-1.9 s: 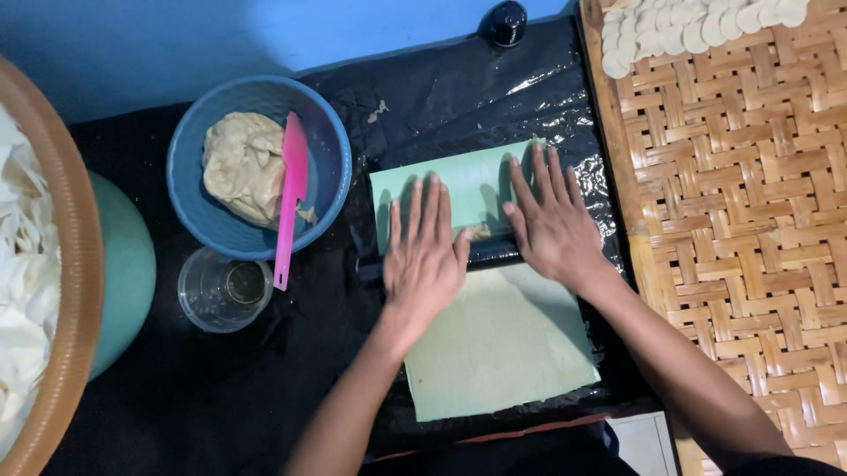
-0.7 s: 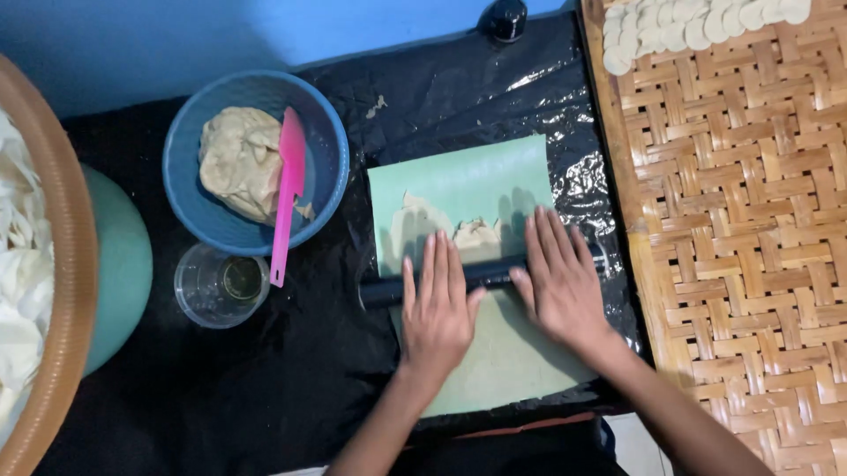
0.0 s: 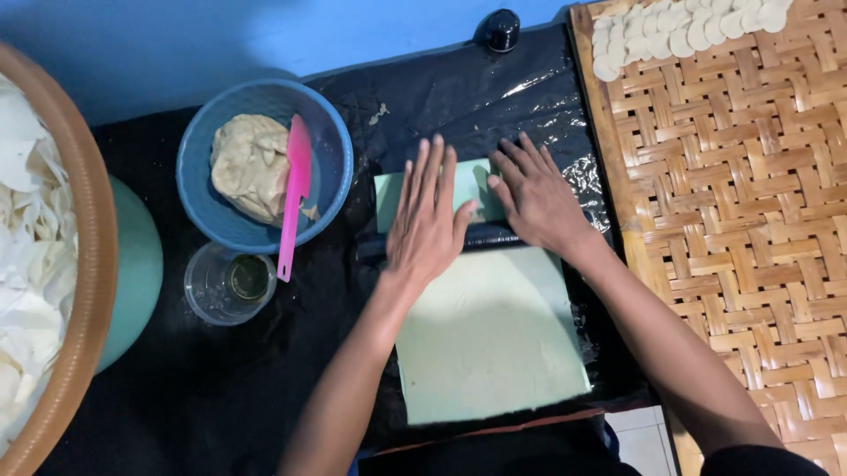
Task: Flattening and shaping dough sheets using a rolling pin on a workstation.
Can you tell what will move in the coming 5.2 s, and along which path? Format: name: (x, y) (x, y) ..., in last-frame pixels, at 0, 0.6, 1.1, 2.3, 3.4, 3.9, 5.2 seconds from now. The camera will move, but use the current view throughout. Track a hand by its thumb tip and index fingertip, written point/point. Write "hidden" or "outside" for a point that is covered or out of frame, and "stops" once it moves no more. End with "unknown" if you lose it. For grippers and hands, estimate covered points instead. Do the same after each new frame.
black rolling pin: (476, 238) (463, 263) (478, 262) (477, 259) (465, 201) (465, 210) (468, 193)
left hand: (474, 200)/(446, 147) (461, 289)/(447, 249) (476, 267)/(439, 221) (480, 267)/(446, 217) (457, 149)/(421, 106) (458, 232)/(450, 190) (466, 151)/(425, 109)
right hand: (492, 180)/(493, 150) (505, 247)/(514, 209) (510, 254)/(525, 203) (503, 253)/(525, 198) (486, 140)/(485, 113) (475, 150)/(486, 151) (495, 150)/(490, 120)

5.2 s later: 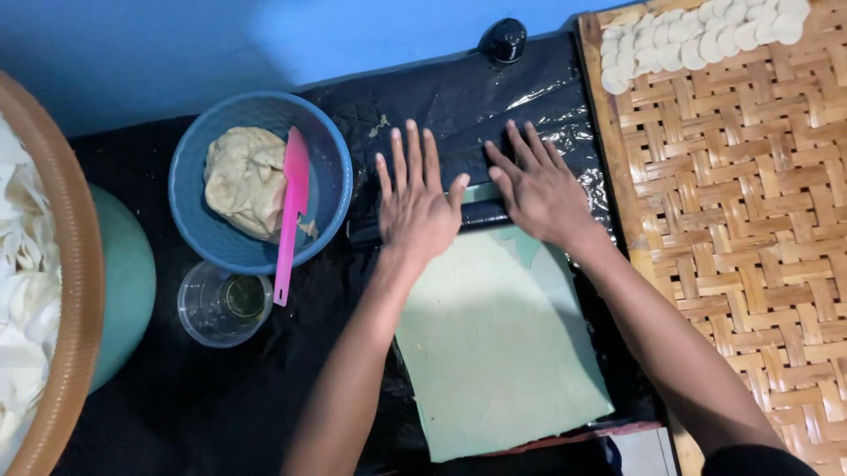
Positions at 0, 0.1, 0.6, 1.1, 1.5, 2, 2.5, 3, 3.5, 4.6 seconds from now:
black rolling pin: (466, 217) (467, 212) (463, 236) (459, 216) (465, 222) (463, 201) (460, 222) (471, 240) (469, 235) (464, 223)
left hand: (465, 174)/(423, 131) (463, 167)/(420, 124) (461, 264)/(449, 223) (456, 239)/(446, 195) (459, 243)/(457, 201) (465, 220)/(450, 174) (459, 244)/(451, 201) (463, 282)/(459, 235) (473, 239)/(441, 192) (470, 197)/(427, 147)
right hand: (493, 174)/(490, 142) (490, 167)/(486, 144) (490, 192)/(504, 194) (505, 210)/(516, 187) (500, 221)/(509, 173) (502, 172)/(508, 145) (501, 189)/(513, 171) (516, 250)/(535, 201) (508, 234)/(526, 184) (502, 198)/(516, 153)

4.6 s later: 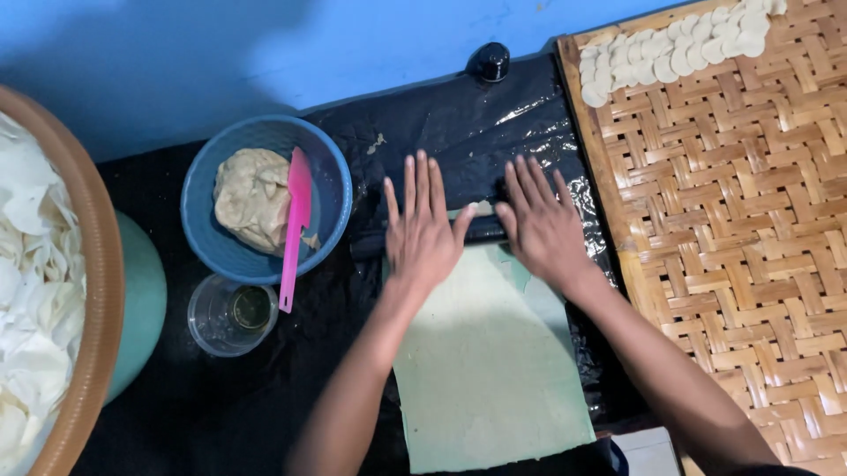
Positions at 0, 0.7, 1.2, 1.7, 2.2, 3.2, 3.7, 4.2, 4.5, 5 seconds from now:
black rolling pin: (466, 231) (471, 225) (472, 202) (477, 188) (469, 170) (478, 169) (478, 177) (519, 170) (481, 250) (472, 303)
green mat with rolled dough: (483, 335) (483, 335) (483, 335) (483, 335) (483, 335) (483, 335) (483, 335) (485, 339) (461, 328) (456, 328)
small dough scrap: hidden hidden hidden hidden (482, 179) (538, 293) (531, 307) (514, 309) (514, 309) hidden
left hand: (471, 207)/(429, 161) (468, 209)/(450, 175) (465, 175)/(449, 136) (458, 176)/(432, 175) (440, 145)/(425, 175) (442, 146)/(430, 169) (472, 195)/(437, 176) (512, 204)/(480, 165) (474, 282)/(445, 248) (477, 323)/(467, 287)
right hand: (501, 207)/(513, 165) (504, 212)/(508, 174) (505, 166)/(516, 129) (533, 153)/(536, 131) (505, 182)/(493, 155) (547, 295)/(534, 285) (539, 315)/(533, 296) (531, 221)/(531, 210) (530, 219)/(526, 209) (541, 293)/(541, 262)

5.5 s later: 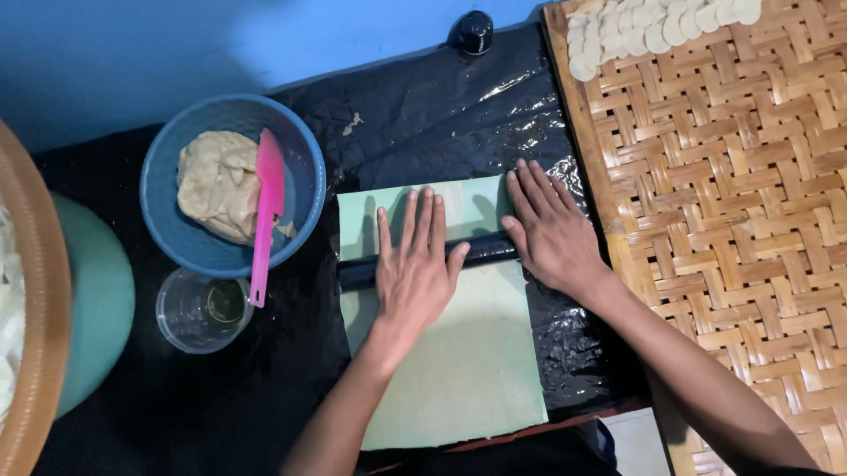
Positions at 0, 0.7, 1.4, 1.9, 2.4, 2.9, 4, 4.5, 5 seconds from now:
black rolling pin: (459, 255) (465, 262) (461, 253) (455, 221) (462, 257) (462, 261) (457, 211) (462, 248) (474, 261)
pink spatula: (266, 213) (266, 213) (266, 213) (266, 213) (266, 213) (266, 213) (266, 213) (269, 230) (196, 262)
left hand: (465, 245)/(435, 196) (486, 258)/(442, 210) (479, 228)/(441, 178) (463, 183)/(438, 152) (469, 280)/(458, 242) (474, 246)/(445, 199) (455, 153)/(421, 106) (269, 255)/(239, 248) (197, 285)/(173, 274)
right hand: (506, 220)/(513, 173) (513, 232)/(530, 179) (504, 208)/(515, 159) (508, 132)/(513, 121) (521, 234)/(521, 216) (510, 249)/(519, 195) (505, 145)/(517, 114) (509, 213)/(531, 166) (395, 254)/(393, 221)

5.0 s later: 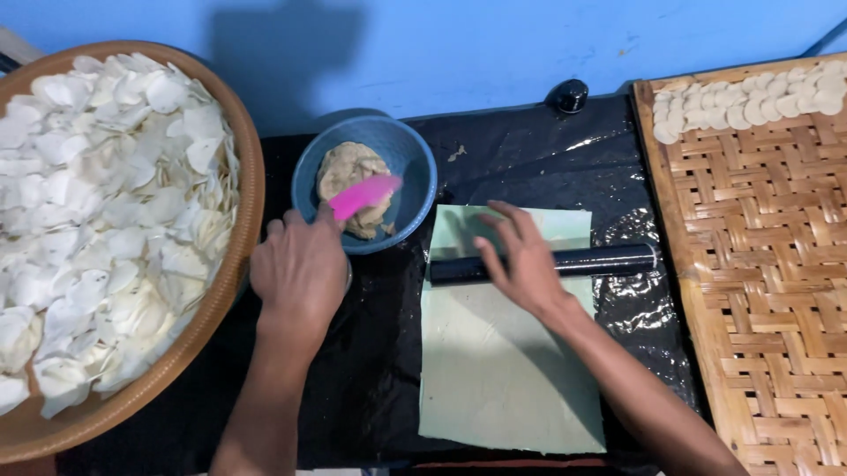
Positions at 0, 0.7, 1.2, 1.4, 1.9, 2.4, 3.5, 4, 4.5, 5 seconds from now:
black rolling pin: (544, 264) (544, 264) (544, 264) (544, 264) (544, 264) (544, 264) (544, 264) (529, 265) (480, 195) (507, 248)
pink spatula: (333, 212) (348, 204) (365, 184) (364, 185) (352, 206) (361, 216) (372, 219) (360, 209) stops
small lump of dough: hidden hidden hidden hidden (400, 184) (416, 175) (498, 198) (619, 218) (579, 238) (558, 229)
left hand: (336, 222)/(319, 214) (344, 217)/(343, 230) (375, 182)/(373, 193) (371, 188)/(367, 198) (357, 207)/(348, 210) (362, 221)/(356, 208) (368, 235)/(360, 213) (514, 285)/(512, 250) (472, 248)/(450, 228) (480, 279)/(460, 242)
right hand: (480, 242)/(483, 215) (415, 217)/(428, 199) (416, 216)/(430, 199) (416, 215)/(429, 200) (414, 219)/(428, 202) (419, 218)/(431, 199) (503, 203)/(495, 188) (640, 234)/(633, 213) (581, 257)/(580, 243) (589, 228)/(587, 216)

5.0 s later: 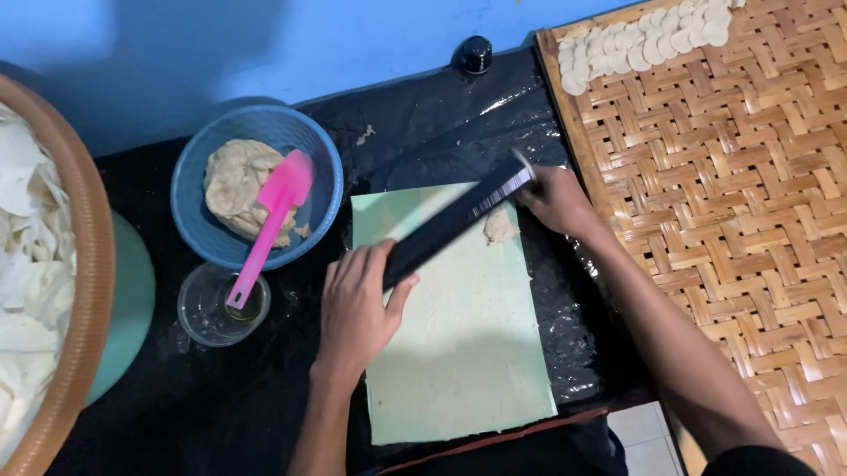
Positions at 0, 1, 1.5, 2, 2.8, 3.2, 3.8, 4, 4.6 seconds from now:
black rolling pin: (439, 234) (454, 264) (452, 297) (457, 260) (462, 302) (455, 259) (462, 311) (457, 291) (449, 263)
green mat with rolled dough: (447, 307) (427, 316) stops
left hand: (414, 274)/(386, 237) (449, 283)/(457, 239) (455, 312)/(450, 272) (472, 278)/(450, 224) (482, 324)/(463, 281) (476, 218)/(443, 177) (468, 331)/(461, 297) (474, 294)/(444, 253) (469, 276)/(457, 238)
right hand: (521, 194)/(518, 182) (510, 239)/(521, 191) (521, 305)/(517, 266) (506, 225)/(510, 184) (516, 312)/(524, 267) (492, 210)/(502, 168) (516, 318)/(523, 275) (501, 280)/(512, 232) (505, 237)/(515, 216)

